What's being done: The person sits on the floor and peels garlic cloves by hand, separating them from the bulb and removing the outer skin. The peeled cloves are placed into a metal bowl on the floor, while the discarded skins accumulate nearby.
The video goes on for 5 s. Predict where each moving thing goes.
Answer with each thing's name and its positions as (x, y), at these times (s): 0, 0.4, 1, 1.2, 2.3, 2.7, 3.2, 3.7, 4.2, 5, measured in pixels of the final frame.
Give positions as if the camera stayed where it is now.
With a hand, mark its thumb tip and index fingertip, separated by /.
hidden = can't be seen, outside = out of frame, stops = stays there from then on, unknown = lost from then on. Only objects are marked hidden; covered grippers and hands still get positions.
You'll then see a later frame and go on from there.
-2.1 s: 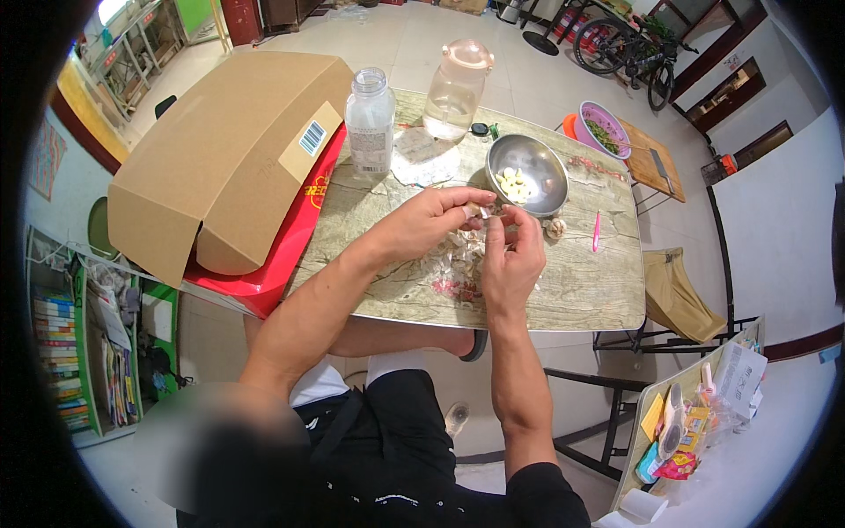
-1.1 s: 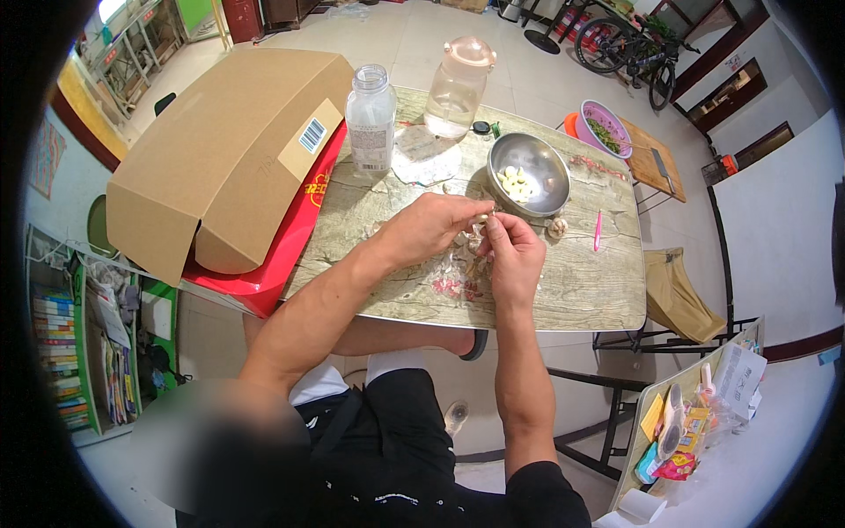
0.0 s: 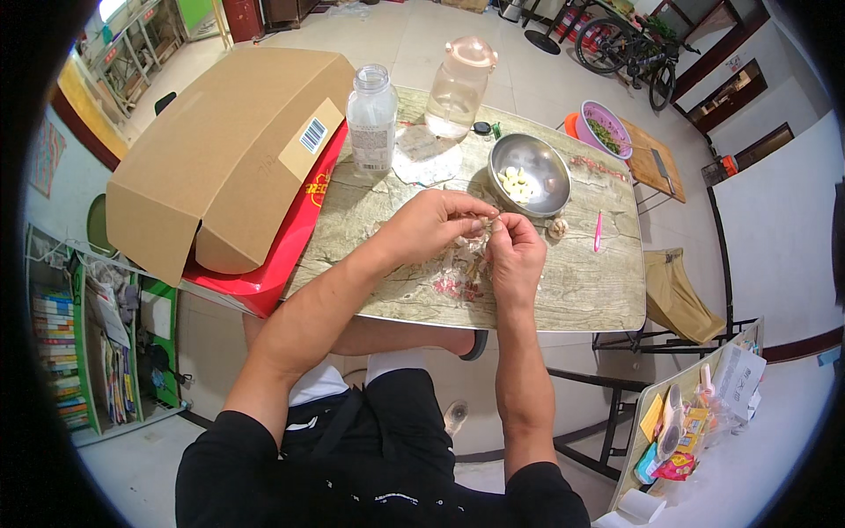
garlic clove: (487, 222) (477, 201) (475, 219) (474, 220) (483, 211) (477, 199) (482, 207) (482, 214) (481, 223) (477, 213)
left hand: (477, 225)/(493, 211) (474, 205)/(491, 192) (470, 218)/(477, 216) (469, 219)/(474, 218) (479, 215)/(489, 210) (473, 200)/(485, 196) (478, 209)/(486, 202) (479, 216)/(488, 207) (475, 220)/(486, 216) (478, 212)/(490, 209)
right hand: (496, 219)/(492, 223) (493, 222)/(488, 226) (485, 223)/(483, 221) (483, 225)/(479, 226) (493, 220)/(487, 227) (489, 223)/(484, 230) (486, 223)/(495, 205) (486, 224)/(486, 221) stops

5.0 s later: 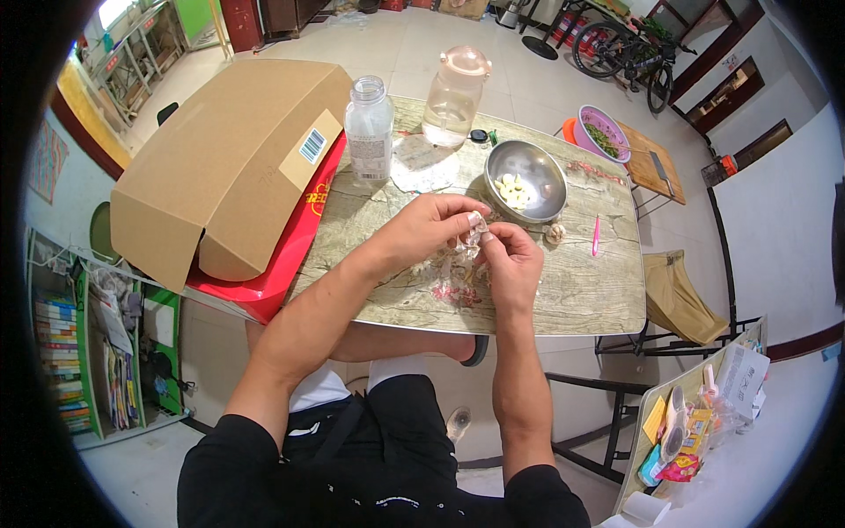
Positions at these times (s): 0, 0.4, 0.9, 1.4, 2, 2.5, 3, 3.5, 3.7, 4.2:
garlic clove: (474, 219) (464, 198) (463, 193) (495, 175) hidden hidden hidden hidden hidden hidden
garlic bulb: (554, 234) (554, 234) (554, 234) (554, 234) (554, 234) (551, 231) (488, 232) (466, 201) stops
left hand: (475, 219)/(487, 216) (456, 189)/(478, 196) (454, 188)/(466, 187) (492, 180)/(493, 170) (504, 184)/(507, 163) (466, 184)/(468, 170) (471, 186)/(466, 193) (466, 197)/(464, 193) (461, 199)/(463, 200) (462, 194)/(470, 194)
right hand: (485, 234)/(482, 229) (502, 226)/(496, 228) (480, 237)/(482, 229) (490, 233)/(493, 223) (509, 232)/(514, 238) (549, 234)/(562, 227) (481, 245)/(496, 218) (458, 214)/(470, 184) stops

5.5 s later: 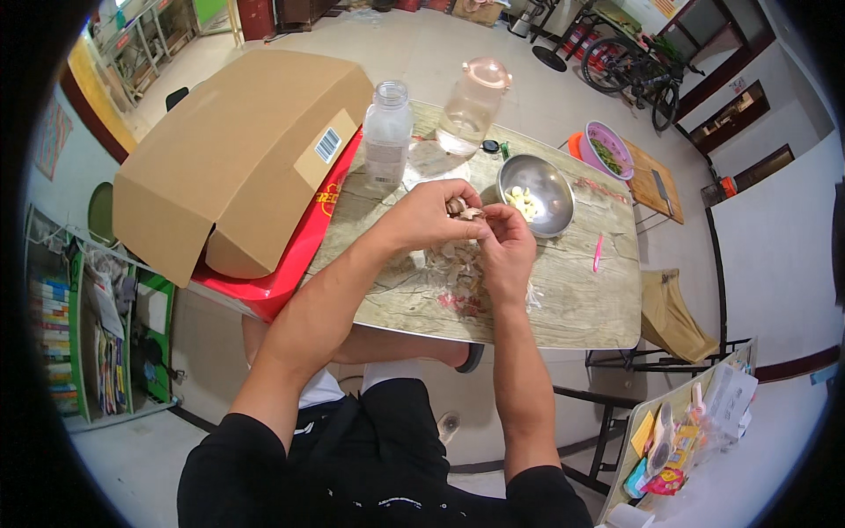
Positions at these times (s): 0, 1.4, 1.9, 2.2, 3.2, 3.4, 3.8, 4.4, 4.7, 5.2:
garlic bulb: (457, 207) hidden hidden hidden hidden hidden (406, 204) stops
garlic clove: (473, 214) (474, 222) (482, 216) (488, 217) (484, 210) (489, 210) (503, 213) (487, 200) (491, 203) (493, 207)
left hand: (481, 226)/(477, 210) (437, 205)/(434, 200) (452, 215)/(453, 201) (451, 196)/(446, 188) (473, 220)/(483, 204) (475, 219)/(485, 208) (487, 221)/(496, 208) (478, 201)/(482, 186) (480, 206)/(484, 195) (483, 210)/(489, 202)
right hand: (477, 220)/(483, 208) (472, 227)/(475, 224) (482, 216)/(487, 215) (486, 216)/(492, 212) (483, 213)/(489, 212) (490, 212)/(492, 214) (501, 215)/(502, 214) (486, 211)/(488, 197) (491, 210)/(491, 205) (495, 211)/(492, 215)

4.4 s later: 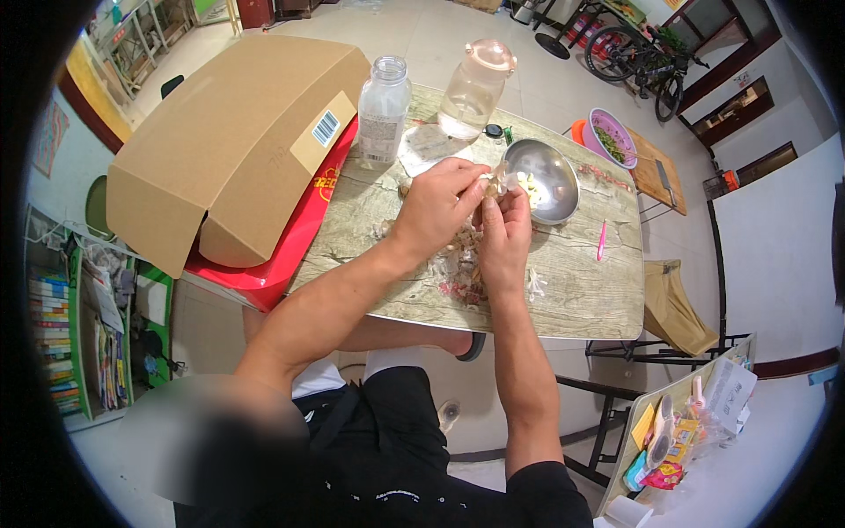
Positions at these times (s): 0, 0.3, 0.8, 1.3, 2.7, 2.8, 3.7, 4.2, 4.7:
garlic clove: (491, 185) (495, 189) (497, 192) (485, 183) (488, 200) (481, 200) (481, 184) (463, 153) (486, 198)
left hand: (483, 186)/(487, 171) (484, 192)/(489, 180) (487, 195)/(494, 187) (476, 172)/(490, 171) (485, 188)/(498, 190) (485, 192)/(492, 190) (480, 197)/(492, 180) (464, 156)/(471, 143) (486, 212)/(488, 198)
right hand: (490, 197)/(493, 182) (495, 196)/(495, 190) (500, 197)/(496, 201) (506, 195)/(498, 185) (514, 194)/(504, 196) (504, 194)/(496, 195) (516, 192)/(508, 202) (438, 233)/(440, 210) (500, 195)/(497, 197)

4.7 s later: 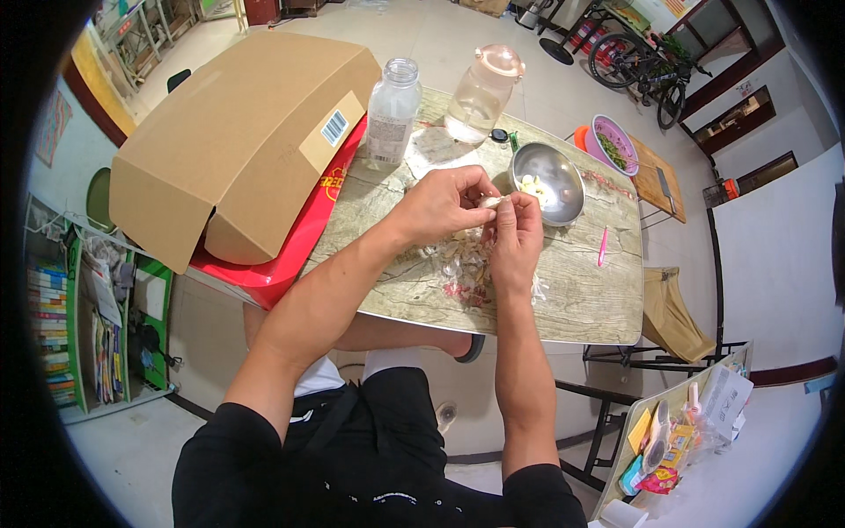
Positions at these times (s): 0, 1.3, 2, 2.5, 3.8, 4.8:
left hand: (491, 216)/(494, 202) (484, 211)/(476, 198) (486, 197)/(475, 200) (489, 199)/(484, 199) (493, 202)/(483, 211) (496, 201)/(488, 218)
right hand: (506, 200)/(503, 202) (498, 205)/(500, 198) (496, 206)/(484, 202) (507, 202)/(506, 195) (505, 203)/(501, 202) (506, 204)/(501, 204)

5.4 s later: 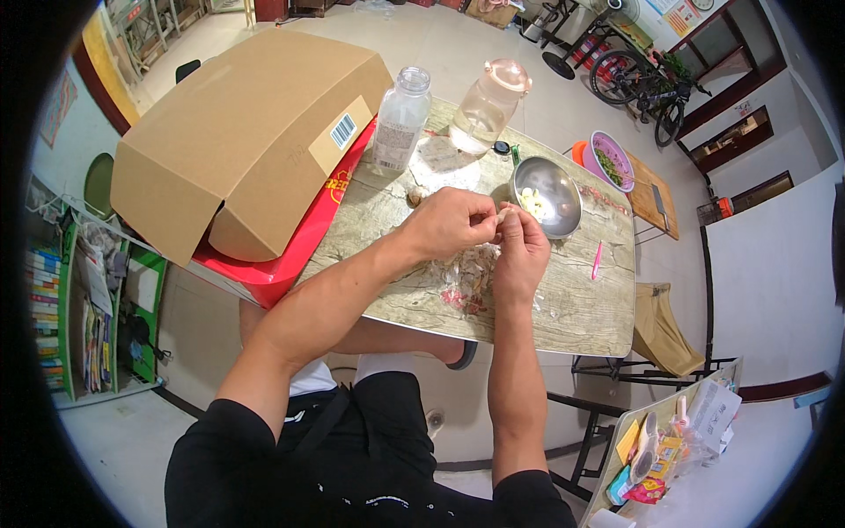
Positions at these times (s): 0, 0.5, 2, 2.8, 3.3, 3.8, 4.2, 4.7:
garlic clove: (502, 214) (497, 207) (493, 214) (491, 184) (494, 205) (488, 212) (484, 216) (489, 220)
left hand: (495, 221)/(484, 222) (491, 206)/(495, 200) (492, 207)/(497, 211) (489, 189)/(499, 184) (490, 198)/(497, 203) (489, 205)/(493, 207) (487, 208)/(488, 211) (489, 213)/(494, 216)
right hand: (507, 214)/(501, 205) (503, 214)/(494, 209) (501, 223)/(489, 224) (501, 221)/(493, 229) (504, 214)/(496, 211) (501, 214)/(491, 217) stops

